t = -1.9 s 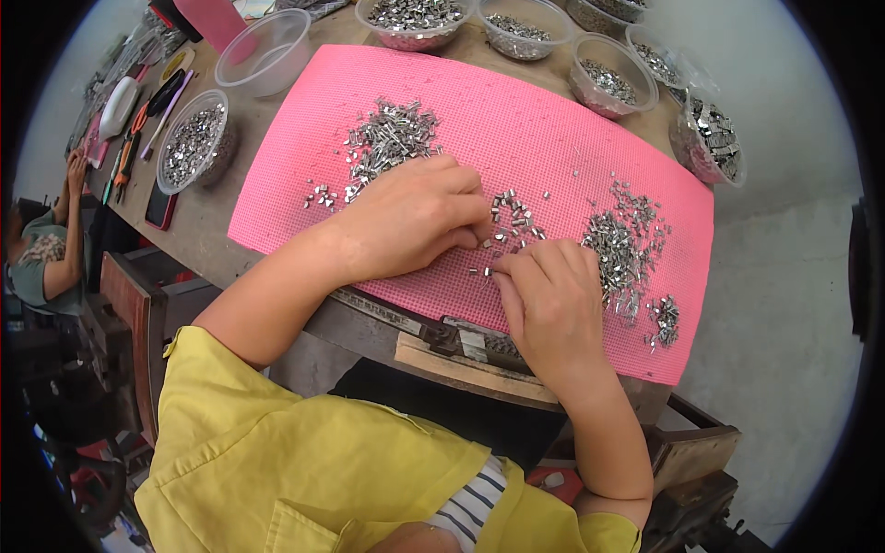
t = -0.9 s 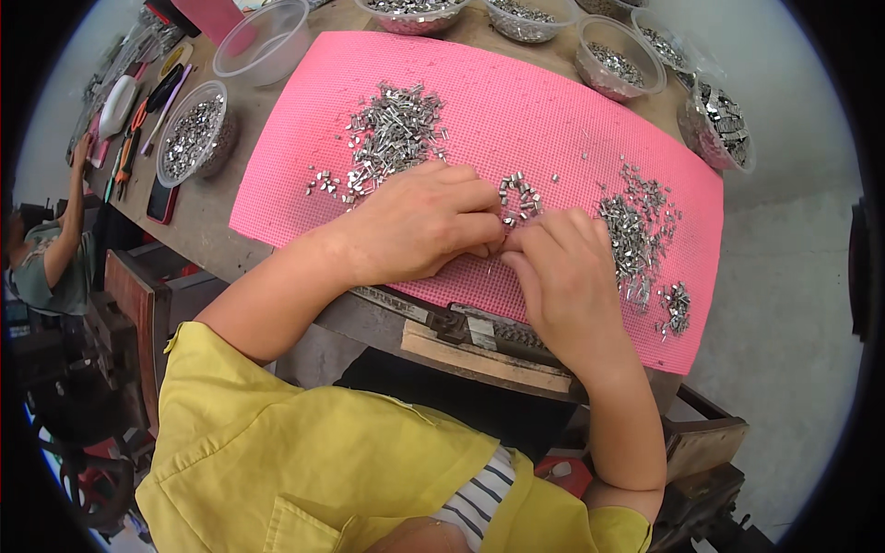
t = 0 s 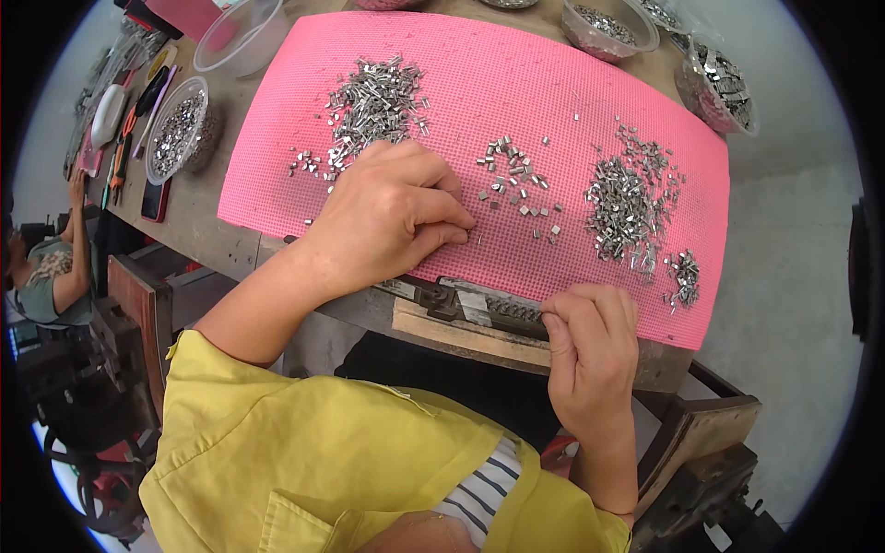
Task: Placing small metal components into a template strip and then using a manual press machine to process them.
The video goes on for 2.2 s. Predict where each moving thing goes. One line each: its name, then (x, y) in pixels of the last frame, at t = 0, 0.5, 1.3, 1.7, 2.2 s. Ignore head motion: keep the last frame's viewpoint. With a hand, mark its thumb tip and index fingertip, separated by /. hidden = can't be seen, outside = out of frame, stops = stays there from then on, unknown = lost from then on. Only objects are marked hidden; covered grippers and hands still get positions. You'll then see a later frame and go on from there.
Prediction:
left hand: (451, 239)/(463, 222) (474, 311)/(491, 298) (471, 310)/(497, 302) (474, 307)/(505, 286) (488, 196)/(494, 181)
right hand: (546, 320)/(548, 307) (522, 329)/(525, 304) (550, 275)/(556, 254) (560, 246)/(562, 234) (609, 446)/(623, 432)

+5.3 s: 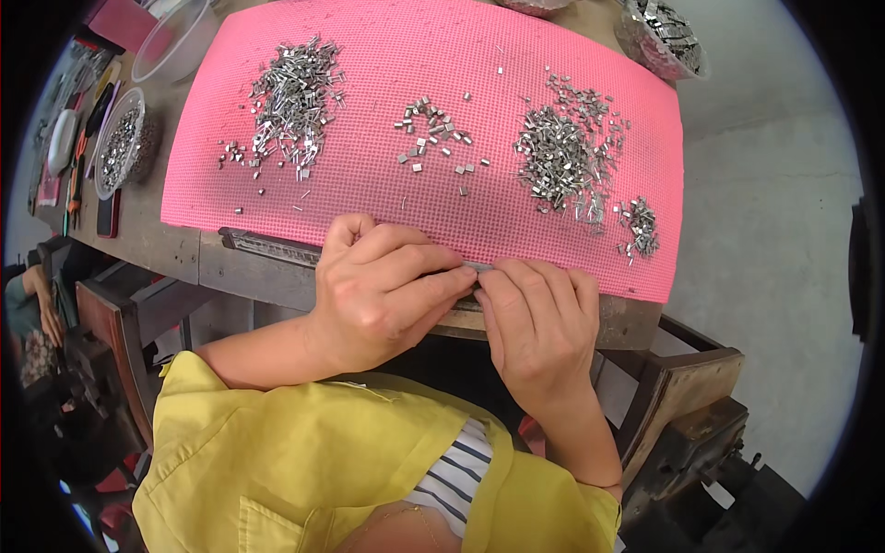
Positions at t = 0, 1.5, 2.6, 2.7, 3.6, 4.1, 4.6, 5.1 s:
hinged metal template strip: (470, 282) (470, 282) (470, 282) (470, 282) (437, 265) (445, 266) (465, 271) (448, 263)
left hand: (447, 292)/(464, 272) (422, 199)/(422, 181) (472, 287)/(487, 276) (474, 290)/(490, 277) (386, 289)/(404, 251) (371, 287)/(378, 251) (262, 264)/(258, 221) (313, 382)/(288, 420)
right hand: (489, 295)/(493, 272) (491, 175)/(483, 169) (516, 297)/(523, 282) (513, 294)/(520, 279) (498, 296)/(503, 277) (443, 283)/(445, 273) (519, 288)/(519, 276) (556, 291)/(566, 281)

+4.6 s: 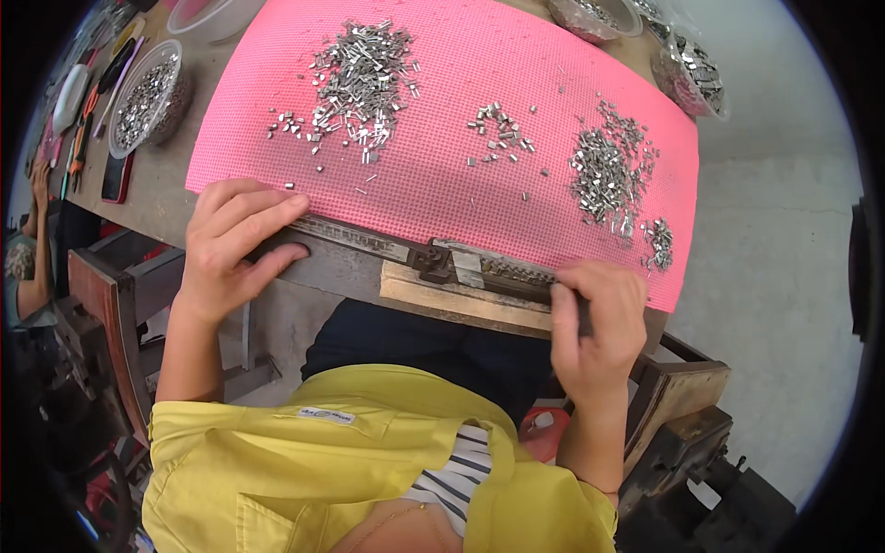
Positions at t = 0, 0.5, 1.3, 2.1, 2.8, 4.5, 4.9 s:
hinged metal template strip: (484, 270) (523, 289) stops
left hand: (295, 247)/(303, 201) (365, 372)/(364, 412) (479, 292)/(526, 253) (519, 191)/(527, 171) (520, 171)/(530, 165) (504, 224)/(519, 215) (505, 237)/(520, 231)
right hand: (558, 287)/(564, 277) (581, 293)/(592, 285) (529, 341)/(562, 306) (633, 301)/(643, 292) (622, 298)/(630, 297) (559, 305)/(569, 299) (553, 298)/(562, 293)

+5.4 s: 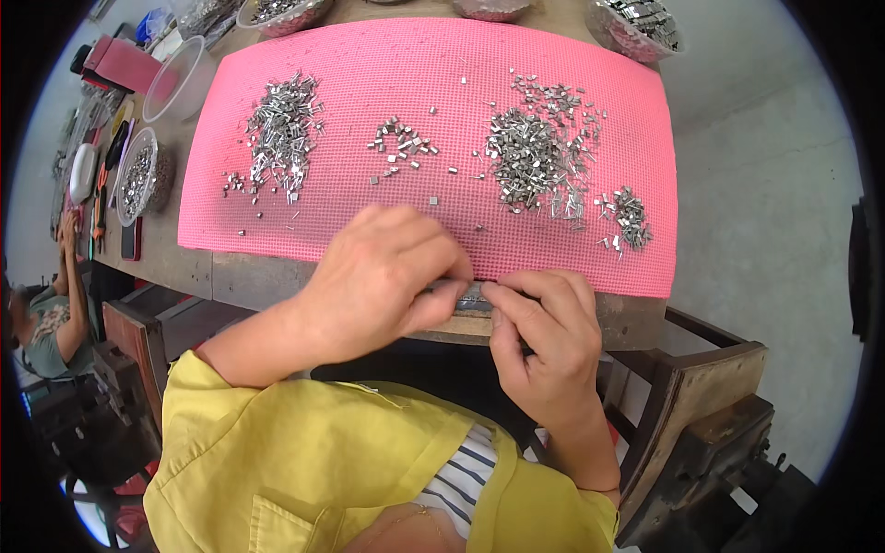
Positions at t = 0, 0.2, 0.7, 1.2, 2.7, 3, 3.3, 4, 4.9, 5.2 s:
hinged metal template strip: (470, 297) (470, 297) (470, 297) (470, 297) (470, 297) (470, 297) (470, 297) (470, 297) (423, 299) (419, 295)
left hand: (445, 286)/(451, 273) (445, 303)/(451, 293) (437, 303)/(451, 292) (457, 238)/(478, 224) (455, 297)/(455, 290) (453, 299)/(457, 291) (453, 300)/(457, 291) (426, 291)/(443, 260) (364, 331)/(370, 336) (359, 327)/(369, 334)
right hand: (507, 310)/(497, 284) (511, 309)/(507, 275) (526, 303)/(527, 268) (525, 239)/(522, 225) (494, 308)/(497, 293) (491, 305)/(491, 291) (494, 309)/(493, 288) (531, 305)/(531, 280) (518, 290)/(493, 284) (522, 292)/(510, 286)

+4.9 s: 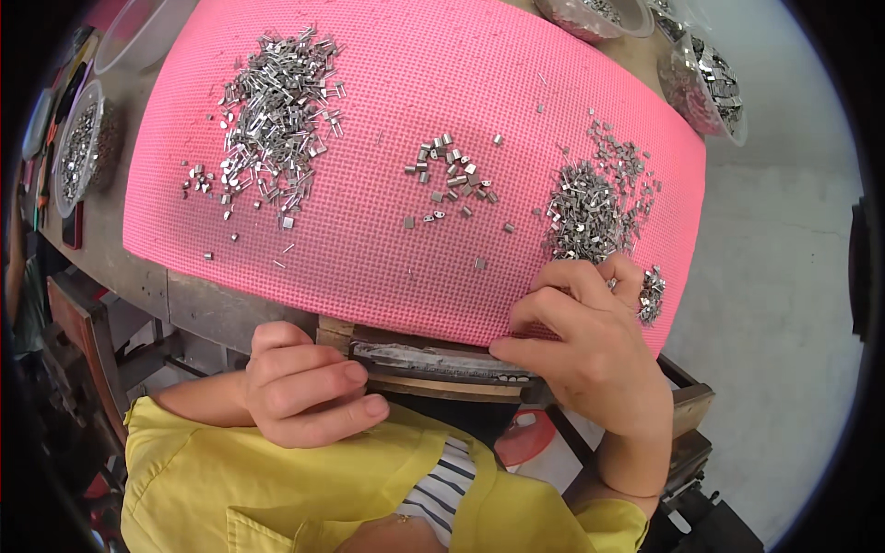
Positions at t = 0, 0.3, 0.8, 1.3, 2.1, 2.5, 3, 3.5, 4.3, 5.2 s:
hinged metal template strip: (440, 364) (438, 362) (439, 350) (437, 336) (438, 327) stops
left hand: (366, 385)/(385, 406) (361, 382)/(384, 405) (340, 363)/(359, 391) (326, 348)/(308, 374) (326, 323)/(325, 315) (273, 195)/(262, 183) (258, 187)/(263, 161) (281, 193)/(274, 176) (285, 274)/(280, 266) (405, 348)/(413, 349)
right hand: (533, 356)/(511, 349) (535, 356)/(526, 351) (525, 378)/(521, 366) (508, 367)/(511, 362) (529, 373)/(525, 355) (435, 326)/(394, 282) (352, 254)/(327, 197) (433, 287)/(400, 253) (424, 244)/(417, 232) (454, 355)/(455, 353)

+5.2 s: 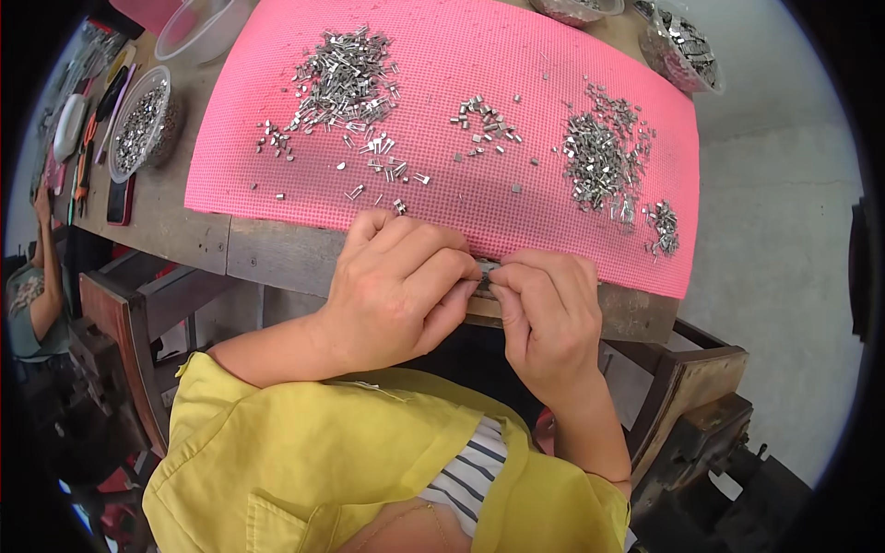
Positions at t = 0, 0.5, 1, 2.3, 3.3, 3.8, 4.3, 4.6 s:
left hand: (455, 280)/(463, 272) (451, 280)/(464, 270) (377, 225)/(384, 201) (358, 224)/(362, 217) (465, 283)/(477, 274) (461, 283)/(479, 276) (465, 292)/(484, 268) (356, 171)/(368, 154)
right hand: (500, 285)/(502, 275) (511, 287)/(512, 256) (533, 277)/(535, 253) (540, 291)/(549, 291) (519, 292)/(526, 309) (533, 287)/(546, 299) (535, 279)/(537, 282) (520, 272)/(509, 259)

